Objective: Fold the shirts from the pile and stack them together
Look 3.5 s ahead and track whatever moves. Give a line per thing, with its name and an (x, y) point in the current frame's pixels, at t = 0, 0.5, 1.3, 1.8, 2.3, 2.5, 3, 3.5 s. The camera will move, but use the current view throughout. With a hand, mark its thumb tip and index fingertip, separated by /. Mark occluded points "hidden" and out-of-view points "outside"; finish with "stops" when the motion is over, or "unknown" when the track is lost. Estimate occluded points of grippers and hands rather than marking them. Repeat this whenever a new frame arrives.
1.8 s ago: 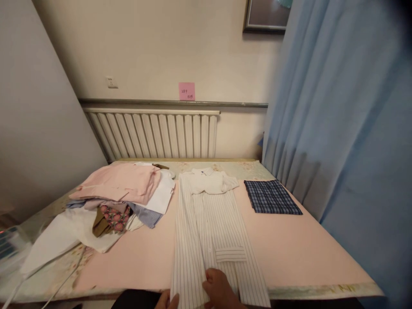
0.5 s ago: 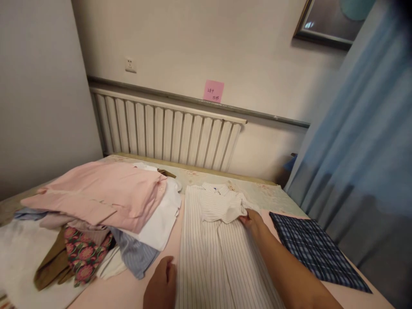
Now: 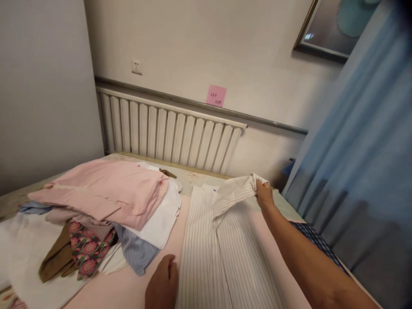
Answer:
white pinstriped shirt: (218, 253) (220, 258) (223, 274) (224, 276) (223, 276) (223, 273) (225, 267) (225, 264)
left hand: (172, 263)/(176, 260) (174, 265)/(178, 262) (177, 264)/(180, 265) (177, 264)/(180, 265) (180, 270)/(182, 265) stops
right hand: (257, 182)/(255, 184) (248, 221)/(248, 225) outside unknown

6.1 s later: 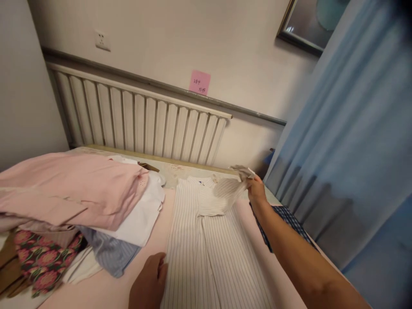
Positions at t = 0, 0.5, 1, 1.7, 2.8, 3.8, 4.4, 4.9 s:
white pinstriped shirt: (210, 247) (206, 250) (207, 252) (206, 255) (208, 259) (207, 259) (206, 253) (206, 254)
right hand: (245, 179)/(244, 175) (228, 277)/(218, 258) unknown

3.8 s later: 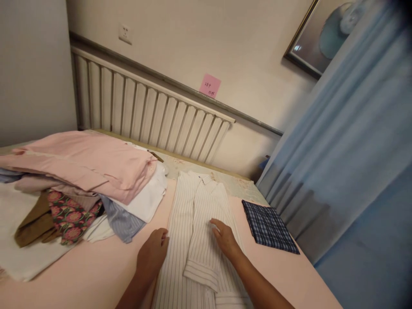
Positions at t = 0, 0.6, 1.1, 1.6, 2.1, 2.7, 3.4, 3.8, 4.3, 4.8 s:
left hand: (165, 238)/(168, 234) (165, 239)/(168, 235) (165, 240)/(168, 234) (165, 239)/(168, 234) (165, 239)/(168, 234) (165, 238)/(168, 233) (165, 238)/(167, 233) (165, 238)/(168, 233) (167, 240)/(168, 231) (169, 259)/(172, 244)
right hand: (214, 229)/(210, 220) (210, 220)/(213, 211) (211, 220)/(213, 212) (212, 219)/(213, 211) (212, 219)/(213, 212) (212, 218)/(213, 211) (213, 219)/(213, 211) (213, 219)/(213, 211) (208, 226)/(209, 216) (210, 263)/(208, 244)

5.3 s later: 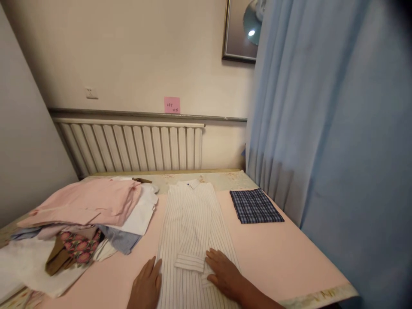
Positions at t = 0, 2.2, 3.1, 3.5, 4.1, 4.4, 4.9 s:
white pinstriped shirt: (195, 240) (199, 246) (200, 244) (198, 245) stops
left hand: (158, 275)/(161, 261) (177, 268)/(173, 257) (195, 253)/(191, 241) (195, 254)/(191, 242) (193, 262)/(190, 248) (192, 264)/(189, 251) (187, 274)/(187, 258)
right hand: (210, 277)/(204, 258) (245, 268)/(240, 261) (245, 268)/(240, 263) (245, 268)/(240, 262) (245, 269)/(240, 262) (245, 269)/(240, 263) (248, 269)/(243, 263)

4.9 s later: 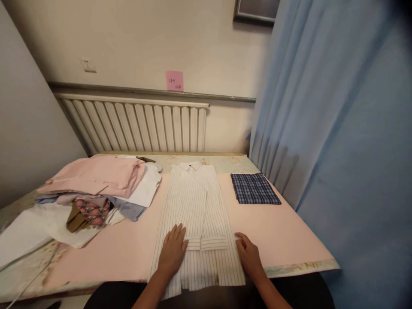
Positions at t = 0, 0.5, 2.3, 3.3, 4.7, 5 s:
white pinstriped shirt: (196, 221) (195, 221) (196, 205) (196, 206) (202, 222) (199, 222)
left hand: (185, 240)/(185, 228) (153, 270)/(150, 262) (177, 207)/(180, 208) (183, 228)/(183, 217) (173, 229)/(173, 222) (169, 220)/(169, 219)
right hand: (240, 240)/(235, 235) (238, 257)/(233, 251) (218, 201)/(218, 197) (215, 226)/(212, 215) (236, 215)/(233, 212) (232, 213)/(232, 211)

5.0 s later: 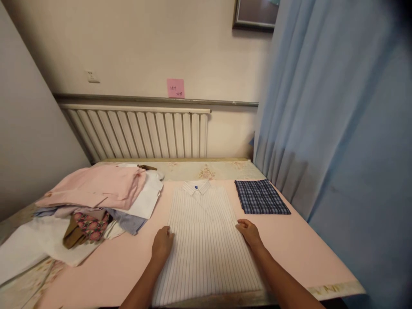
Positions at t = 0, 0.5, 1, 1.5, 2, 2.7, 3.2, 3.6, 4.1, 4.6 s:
left hand: (171, 234)/(171, 232) (173, 227)/(171, 230) (169, 229)/(168, 230) (202, 243)/(205, 230) (203, 245)/(202, 232) (205, 251)/(204, 237) (205, 252)/(203, 238) (198, 255)/(196, 242) stops
right hand: (238, 225)/(238, 222) (236, 226)/(235, 227) (236, 224)/(234, 224) (229, 234)/(224, 223) (218, 245)/(215, 231) (214, 259)/(209, 244) (214, 259)/(211, 245) unknown

